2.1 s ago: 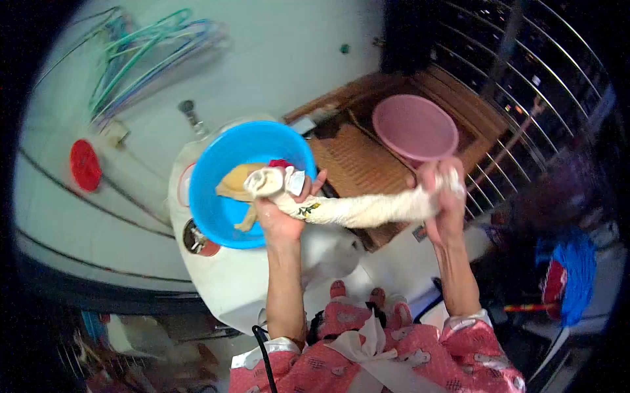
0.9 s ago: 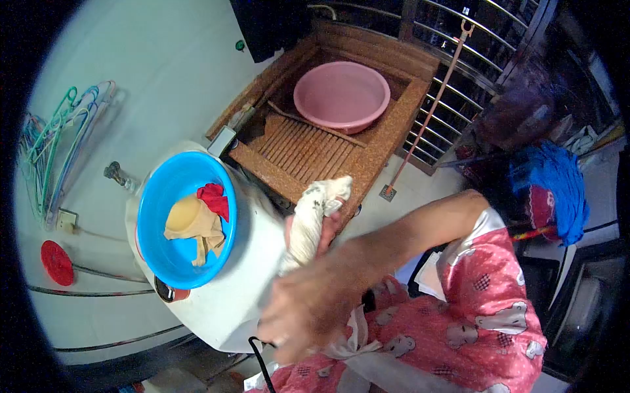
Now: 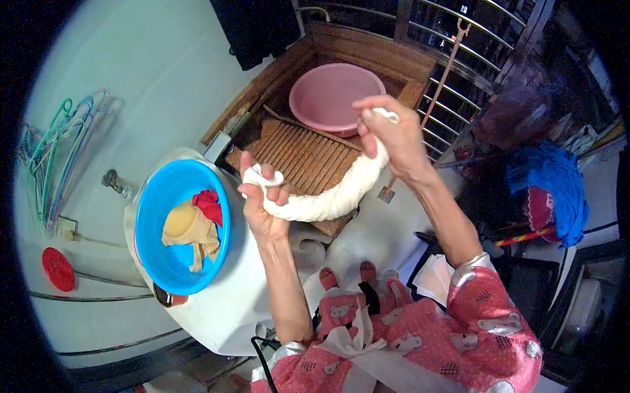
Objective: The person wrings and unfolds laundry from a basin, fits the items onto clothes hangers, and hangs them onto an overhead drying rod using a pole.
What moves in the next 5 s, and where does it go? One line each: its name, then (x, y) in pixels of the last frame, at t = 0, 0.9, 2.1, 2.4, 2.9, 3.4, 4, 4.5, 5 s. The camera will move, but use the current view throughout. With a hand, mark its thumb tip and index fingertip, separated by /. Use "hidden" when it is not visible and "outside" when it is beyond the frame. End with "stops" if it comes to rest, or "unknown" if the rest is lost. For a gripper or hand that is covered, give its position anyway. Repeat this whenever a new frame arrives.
cream white towel: (330, 204) (298, 142) (305, 164) (342, 179) (323, 194) (330, 157) (305, 143) (301, 156) (297, 164)
left hand: (232, 190)/(242, 155) (349, 157)/(342, 156) (301, 167)/(318, 160) (336, 202)/(355, 198) (293, 143)/(300, 149) (266, 139)/(283, 139) (348, 157)/(343, 159) (344, 161)/(339, 159) (347, 167)/(341, 166)
right hand: (364, 113)/(353, 110) (265, 100)/(269, 107) (312, 114)/(294, 108) (347, 167)/(303, 162) (328, 275)/(330, 264) (367, 103)/(368, 116) (291, 94)/(296, 107) (287, 118)/(292, 133) (287, 137)/(292, 154)

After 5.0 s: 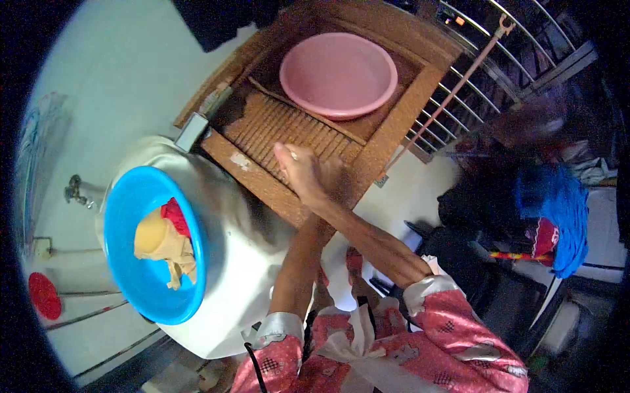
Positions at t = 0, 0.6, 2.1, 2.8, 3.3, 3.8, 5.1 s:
cream white towel: (287, 169) (275, 195) (488, 260) (450, 254) (492, 285) (491, 262) (448, 264)
left hand: (349, 169)/(341, 166) (330, 181)/(320, 180) (483, 271)/(478, 236) (438, 266)/(423, 241) (455, 323)/(454, 258) (444, 304)/(450, 249) (448, 282)/(452, 257)
right hand: (276, 143)/(282, 166) (237, 192)/(251, 206) (534, 243)/(527, 209) (490, 227)/(488, 225) (558, 236)/(554, 234) (546, 219)/(543, 219) (464, 252)/(458, 250)

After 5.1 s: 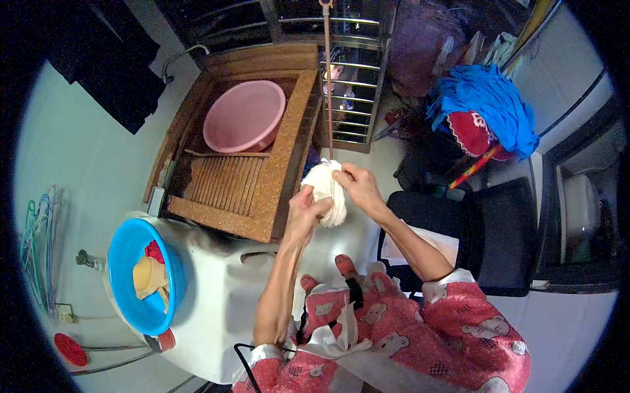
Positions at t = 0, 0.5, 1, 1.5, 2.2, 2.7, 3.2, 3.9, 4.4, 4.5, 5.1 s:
cream white towel: (328, 190) (324, 188) (348, 181) (353, 176) (360, 215) (358, 146) (347, 206) (335, 182) (352, 178) (329, 182) (240, 212)
left hand: (331, 201)/(328, 182) (292, 206)/(297, 192) (299, 198)/(299, 187) (289, 183)/(298, 180) (299, 168)/(302, 165) (283, 130)/(282, 123) (283, 174)/(292, 173) (374, 205)/(375, 184) (358, 241)/(362, 234) (353, 240)/(359, 229) (75, 274)/(70, 258)
right hand: (335, 172)/(338, 177) (339, 145)/(335, 141) (394, 144)/(390, 151) (415, 117)/(404, 124) (408, 144)/(404, 145) (431, 101)/(424, 101) (395, 147)/(391, 151) (384, 202)/(383, 198) (343, 182)/(342, 180) (333, 171)/(330, 168) (209, 202)/(203, 174)

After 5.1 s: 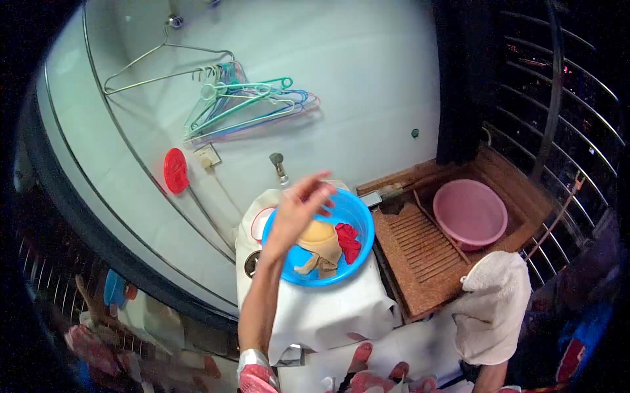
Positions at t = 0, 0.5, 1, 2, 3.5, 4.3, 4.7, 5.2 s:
cream white towel: (492, 305) (451, 286) (445, 286) (428, 287) (466, 315) (490, 332) (492, 329) (500, 337)
pale yellow-green wire hanger: (246, 111) (246, 111) (239, 107) (210, 107) (358, 193) (510, 321) (507, 341) (518, 299)
left hand: (329, 192)/(330, 174) (290, 125)/(288, 122) (273, 115)/(277, 116) (254, 111)/(255, 103) (363, 258)/(377, 252) (440, 345)/(448, 342) (466, 361)/(478, 340) (478, 311)/(479, 305)
right hand: (483, 282)/(494, 264) (442, 258)/(453, 247) (432, 260)/(443, 253) (419, 261)/(422, 260) (462, 290)/(461, 289) (505, 300)/(499, 308) (507, 302)/(501, 310) (508, 312)/(504, 314)

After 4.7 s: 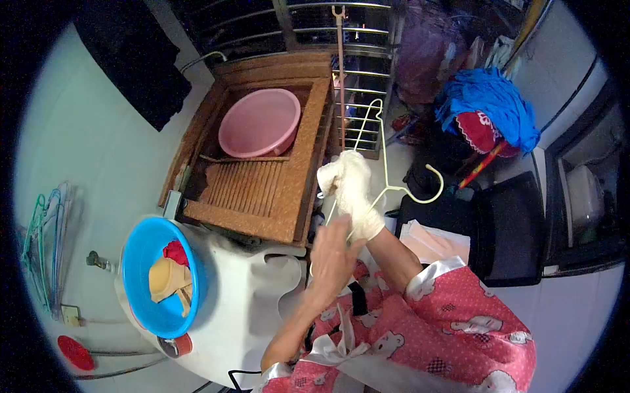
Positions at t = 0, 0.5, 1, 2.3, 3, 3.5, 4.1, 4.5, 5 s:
cream white towel: (352, 192) (370, 189) (404, 153) (391, 190) (327, 187) (351, 182) (339, 160) (323, 152) (329, 176)
pale yellow-green wire hanger: (370, 192) (331, 159) (337, 131) (365, 147) (299, 138) (292, 158) (315, 134) (292, 132) (291, 146)
left hand: (360, 240)/(345, 216) (317, 195)/(313, 188) (326, 168)/(321, 156) (334, 182)/(334, 168) (271, 193)/(266, 175) (268, 209)/(265, 192) (295, 187)/(295, 167) (280, 189)/(278, 172) (277, 188)/(277, 174)
right hand: (339, 159)/(341, 171) (350, 164)/(348, 170) (382, 151)/(374, 153) (345, 177)/(337, 173) (341, 148)/(350, 144) (365, 102)/(368, 109) (315, 207)/(320, 200) (301, 205)/(304, 196) (297, 197)/(286, 190)

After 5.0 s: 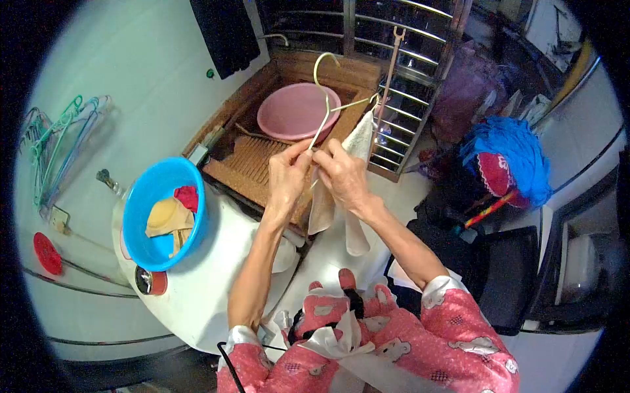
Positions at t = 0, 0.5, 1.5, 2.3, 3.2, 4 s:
cream white towel: (356, 157) (343, 162) (326, 176) (310, 177) (315, 168) (334, 140)
pale yellow-green wire hanger: (333, 123) (346, 121) (308, 129) (277, 132) (291, 136) (304, 119)
left hand: (310, 152)/(313, 142) (313, 146)/(318, 134) (269, 158)/(269, 145) (244, 170)/(243, 156) (259, 175)/(257, 163) (270, 142)/(271, 134)
right hand: (323, 167)/(317, 157) (315, 209)/(309, 192) (373, 124)/(373, 125) (351, 118)/(350, 119) (360, 114)/(362, 113) (379, 128)/(378, 122)

